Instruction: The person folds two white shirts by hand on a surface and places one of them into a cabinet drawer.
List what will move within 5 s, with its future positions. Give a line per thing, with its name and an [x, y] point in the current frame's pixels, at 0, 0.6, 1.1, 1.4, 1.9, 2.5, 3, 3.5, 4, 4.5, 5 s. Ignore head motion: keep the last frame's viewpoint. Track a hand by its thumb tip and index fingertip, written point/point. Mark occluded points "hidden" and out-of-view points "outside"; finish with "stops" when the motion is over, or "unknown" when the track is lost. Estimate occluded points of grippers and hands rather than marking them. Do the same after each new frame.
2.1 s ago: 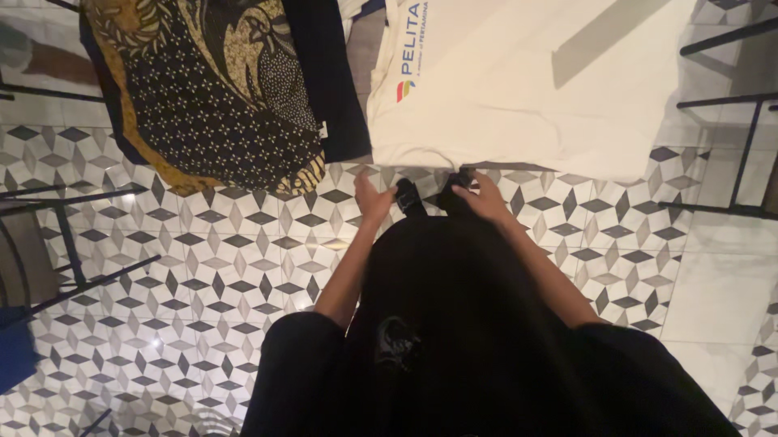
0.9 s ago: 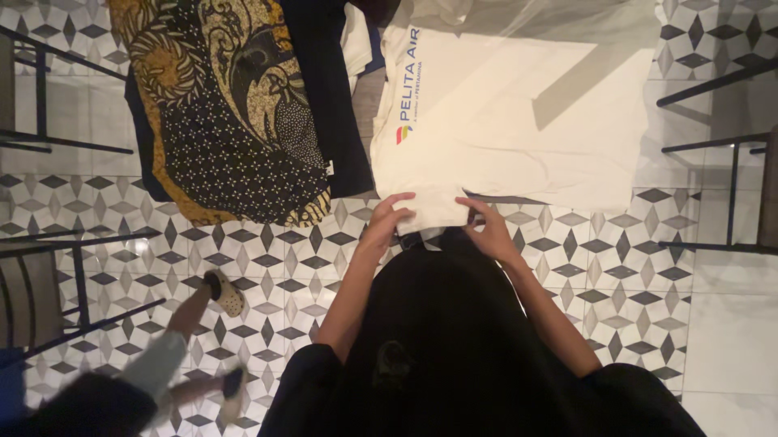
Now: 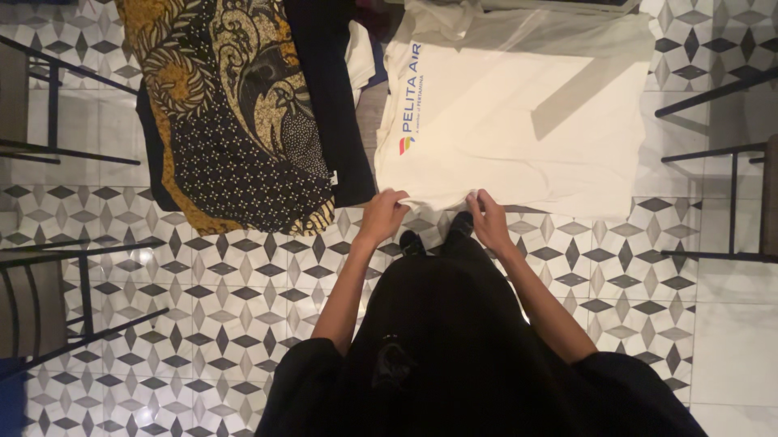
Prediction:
left hand: [405, 209]/[407, 201] [411, 166]/[410, 167] [404, 165]/[403, 165] [425, 175]/[409, 166] [403, 162]/[402, 151] [406, 157]/[401, 154] [432, 192]/[436, 161] [430, 184]/[432, 153] [414, 173]/[416, 145] [410, 168]/[406, 138] [397, 166]/[394, 138]
right hand: [470, 196]/[474, 202] [467, 183]/[472, 190] [455, 190]/[462, 184] [458, 184]/[463, 177] [456, 176]/[462, 169] [455, 175]/[464, 172] [436, 194]/[443, 163] [440, 197]/[445, 166] stops

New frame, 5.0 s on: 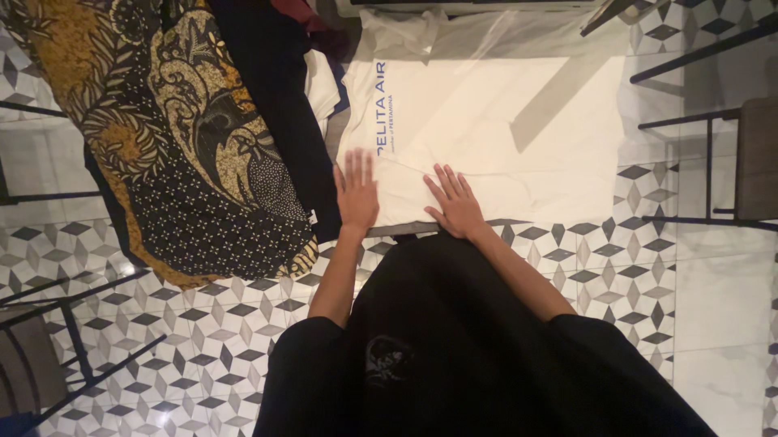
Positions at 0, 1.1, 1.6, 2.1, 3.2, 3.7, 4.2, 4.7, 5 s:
white Pelita Air T-shirt: [486, 119] [466, 122] [467, 132] [465, 129] [462, 123] [464, 120] [471, 124] [469, 128] [464, 122]
left hand: [375, 181]/[368, 153] [355, 38]/[352, 36] [372, 65]/[366, 68] [382, 63]/[395, 61] [364, 65]/[350, 50] [389, 81]/[384, 66] [405, 93]/[400, 66] [402, 96]/[396, 73] [400, 104]/[390, 71]
right hand: [426, 208]/[426, 176] [436, 43]/[431, 45] [426, 48]/[429, 42] [431, 40]/[425, 47] [435, 69]/[438, 60] [450, 70]/[463, 35] [541, 71]/[581, 53] [540, 106]/[570, 78] [495, 135]/[515, 103]

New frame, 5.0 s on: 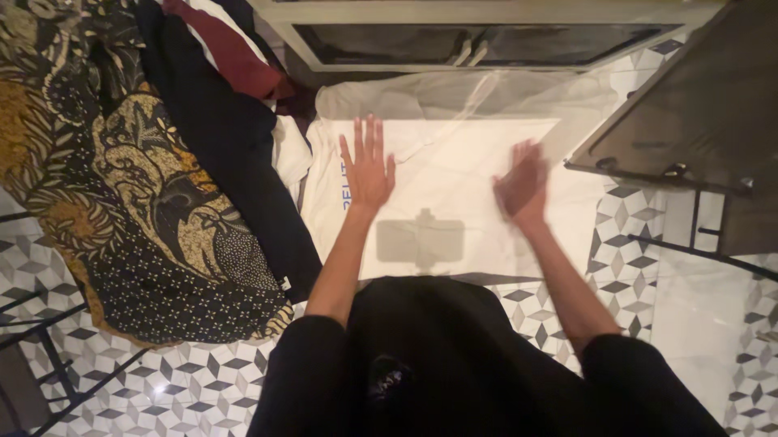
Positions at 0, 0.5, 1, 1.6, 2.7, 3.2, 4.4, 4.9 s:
left hand: [392, 157]/[380, 123] [404, 202]/[400, 171] [373, 257]/[356, 230] [352, 263]/[344, 260] [328, 133]/[327, 133] [326, 122]/[312, 111] [392, 246]/[373, 217] [394, 255]/[377, 228]
right hand: [495, 180]/[519, 147] [543, 187]/[578, 171] [456, 242]/[469, 211] [407, 243]/[414, 231] [416, 114]/[417, 102] [416, 88]/[421, 99] [448, 234]/[464, 201] [529, 250]/[558, 223]

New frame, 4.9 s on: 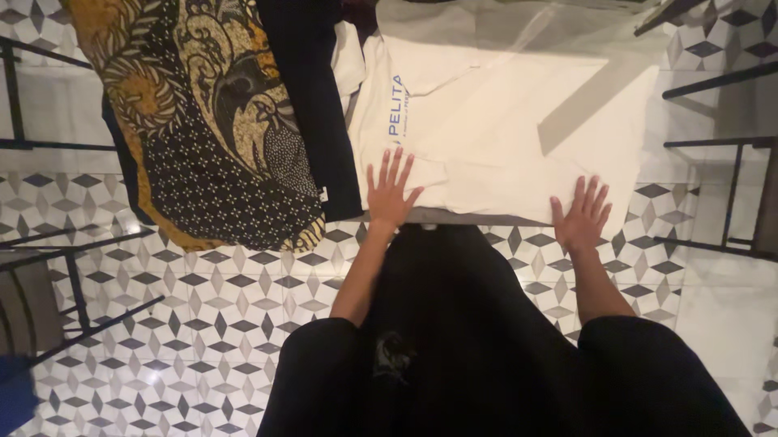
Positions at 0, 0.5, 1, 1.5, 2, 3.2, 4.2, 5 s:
white Pelita Air T-shirt: [506, 109] [498, 116] [494, 114] [499, 123] [498, 128] [500, 138] [512, 101] [505, 110]
left hand: [422, 187]/[411, 155] [389, 212]/[375, 185] [365, 244]/[336, 229] [372, 204]/[363, 208] [363, 192]/[360, 203] [364, 227]/[377, 214] [380, 147]/[381, 144] [377, 123]/[379, 111]
right hand: [553, 200]/[584, 178] [577, 218]/[610, 199] [607, 221]/[581, 228] [600, 226]/[601, 234] [604, 229]/[603, 235] [618, 256]/[623, 228] [660, 172]/[665, 171] [631, 155]/[636, 155]

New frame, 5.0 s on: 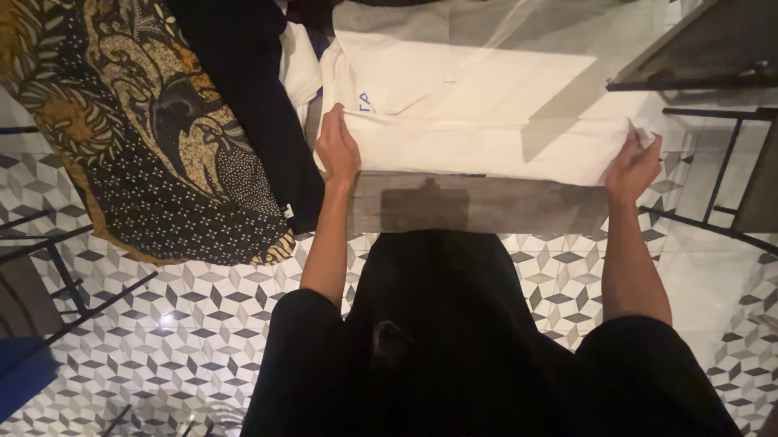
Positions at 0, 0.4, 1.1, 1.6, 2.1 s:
white Pelita Air T-shirt: [489, 92] [489, 99] [485, 100] [489, 119] [486, 116]
left hand: [341, 118]/[341, 104] [344, 120]/[339, 108] [404, 158]/[392, 126] [352, 169]/[343, 141] [353, 88]/[345, 39]
right hand: [633, 136]/[639, 134] [618, 145]/[646, 141] [497, 153]/[529, 121] [546, 167]/[588, 141] [593, 91]/[634, 51]

